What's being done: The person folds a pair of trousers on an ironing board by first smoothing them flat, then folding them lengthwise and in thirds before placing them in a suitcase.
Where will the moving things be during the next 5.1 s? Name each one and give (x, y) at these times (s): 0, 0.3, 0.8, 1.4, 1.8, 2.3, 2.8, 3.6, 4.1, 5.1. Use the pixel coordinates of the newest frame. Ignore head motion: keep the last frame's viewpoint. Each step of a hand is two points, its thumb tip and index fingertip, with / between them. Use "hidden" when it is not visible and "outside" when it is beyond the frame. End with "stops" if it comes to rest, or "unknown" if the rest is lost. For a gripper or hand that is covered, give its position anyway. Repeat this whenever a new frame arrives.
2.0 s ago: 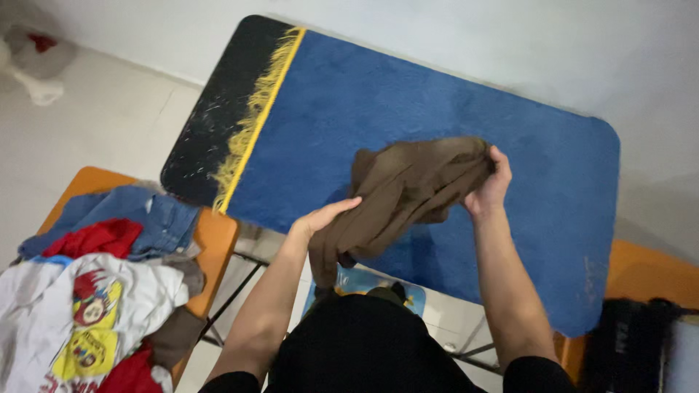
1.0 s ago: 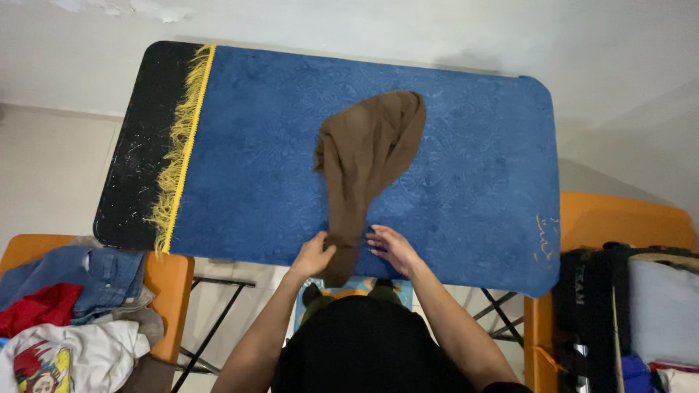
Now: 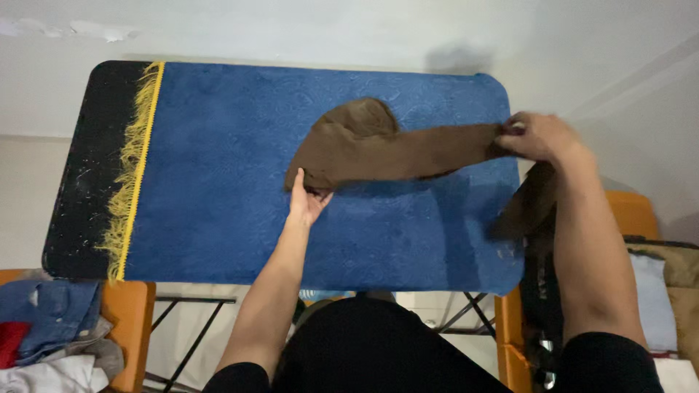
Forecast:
brown trousers: (371, 151) (385, 160) (367, 151) (339, 190) (336, 183) (325, 164) (303, 155) (290, 173) (293, 178) (316, 176)
left hand: (300, 169)/(318, 171) (299, 175)/(300, 162) (254, 160)/(240, 151) (204, 216)/(219, 226) (226, 166)/(223, 181) (215, 155)/(208, 147) (155, 174)/(159, 185) (123, 188)/(112, 183) (262, 171)/(267, 155) (243, 154)/(242, 147)
right hand: (500, 143)/(511, 126) (500, 164)/(516, 138) (460, 193)/(465, 174) (363, 163)/(368, 161) (321, 127)/(331, 118) (298, 105)/(294, 88) (333, 119)/(331, 107) (467, 202)/(478, 194) (448, 193)/(450, 181) (507, 167)/(513, 164)

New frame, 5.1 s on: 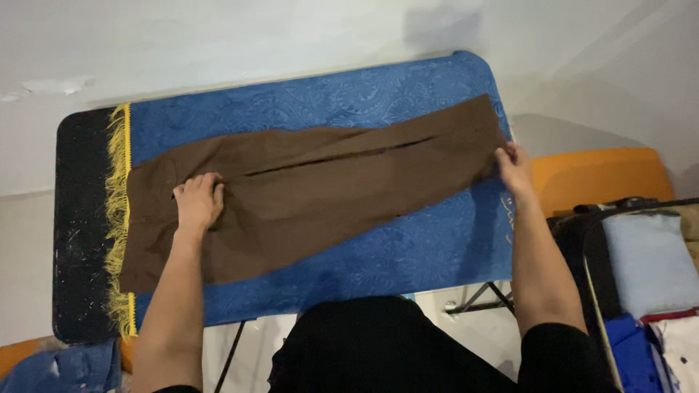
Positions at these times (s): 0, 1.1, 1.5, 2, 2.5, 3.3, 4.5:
left hand: (221, 187)/(218, 179) (282, 265)/(277, 251) (250, 275)/(252, 261) (226, 269)/(224, 262) (232, 195)/(212, 173) (217, 212)/(216, 209) (166, 143)/(157, 146)
right hand: (498, 147)/(505, 141) (512, 202)/(520, 207) (520, 198)/(527, 198) (506, 226)/(528, 214) (401, 204)/(404, 179) (407, 197)/(412, 173) (482, 74)/(486, 74)

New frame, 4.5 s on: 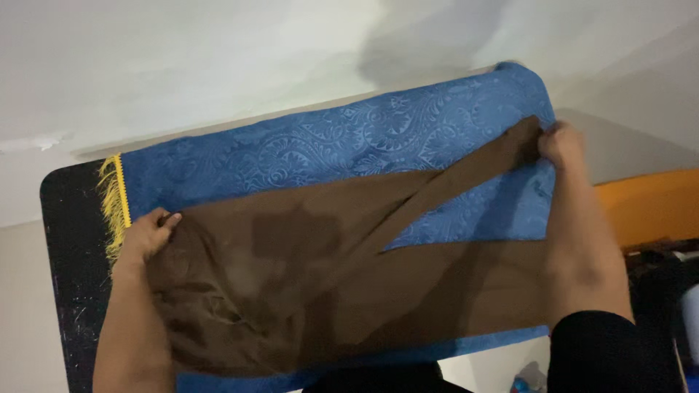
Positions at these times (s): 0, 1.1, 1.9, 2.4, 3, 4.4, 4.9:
brown trousers: (333, 267) (322, 270) (334, 252) (325, 247) (330, 250) (335, 253) (333, 262)
left hand: (179, 216)/(169, 216) (257, 271)/(266, 251) (215, 180)/(209, 170) (258, 239)/(244, 226) (229, 279)/(229, 261) (142, 352)/(143, 351) (146, 356)/(113, 360)
right hand: (542, 125)/(547, 125) (530, 125)/(540, 118) (517, 120)/(531, 116) (503, 115)/(522, 102) (403, 254)/(401, 240) (565, 304)/(585, 315) (573, 309)/(591, 319)

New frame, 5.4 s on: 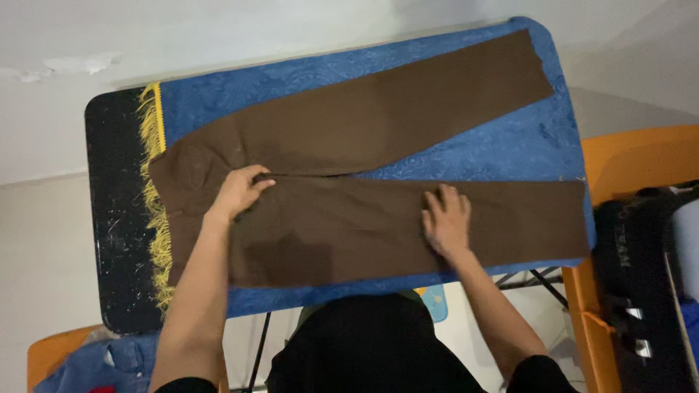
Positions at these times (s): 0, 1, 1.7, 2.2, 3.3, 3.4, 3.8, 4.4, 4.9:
left hand: (274, 183)/(267, 172) (297, 166)/(293, 162) (338, 208)/(330, 181) (351, 206)/(342, 181) (451, 223)/(446, 196) (450, 223)/(445, 195) (455, 229)/(453, 205) (481, 257)/(473, 216) (418, 222)/(407, 199)
right hand: (426, 214)/(430, 194) (390, 180)/(395, 172) (497, 192)/(519, 174) (564, 200)/(573, 171) (470, 213)/(473, 186) (520, 203)/(533, 175) (541, 200)/(562, 178) (556, 229)/(576, 205) (429, 223)/(426, 197)

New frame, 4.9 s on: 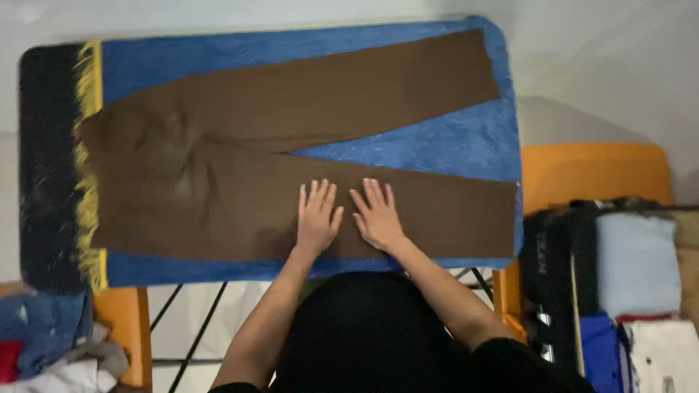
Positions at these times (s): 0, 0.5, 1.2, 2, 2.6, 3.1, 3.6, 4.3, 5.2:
brown trousers: (278, 155) (278, 155) (278, 155) (281, 161) (283, 163) (289, 166) stops
left hand: (343, 211)/(334, 187) (240, 247)/(212, 231) (166, 213)/(146, 197) (90, 182)/(78, 188) (80, 175)/(73, 175) (197, 187)/(185, 159) (192, 217)/(184, 193) (91, 214)/(66, 200) (228, 178)/(212, 150)
right hand: (356, 214)/(356, 188) (316, 220)/(311, 195) (246, 214)/(240, 189) (173, 152)/(167, 138) (194, 142)/(194, 136) (202, 193)/(197, 167) (246, 201)/(250, 173) (247, 245)/(244, 221) (406, 193)/(429, 178)

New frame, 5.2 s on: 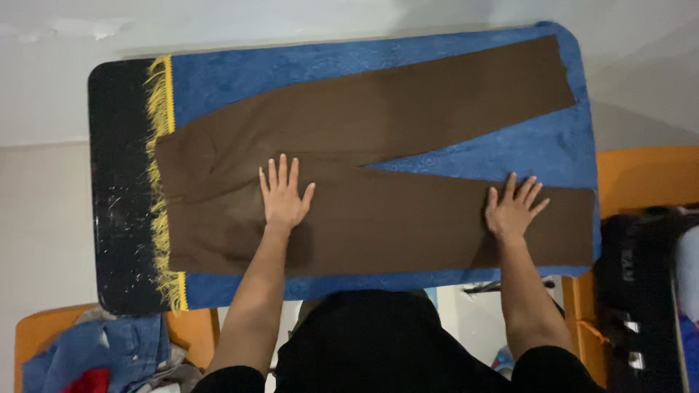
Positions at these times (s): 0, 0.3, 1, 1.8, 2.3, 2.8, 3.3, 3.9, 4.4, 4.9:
left hand: (311, 186)/(294, 159) (310, 186)/(292, 159) (312, 184)/(293, 158) (301, 173)/(299, 158) (304, 219)/(305, 206) (209, 190)/(193, 176) (170, 165)/(164, 160) (195, 135)/(177, 122) (261, 131)/(247, 108) (334, 147)/(336, 134)
right hand: (489, 190)/(512, 173) (409, 214)/(417, 188) (562, 208)/(581, 190) (555, 200)/(574, 181) (408, 184)/(403, 163) (274, 203)/(262, 177) (275, 209)/(270, 180) (274, 211)/(268, 182) (275, 211)/(270, 181) (368, 128)/(375, 105)

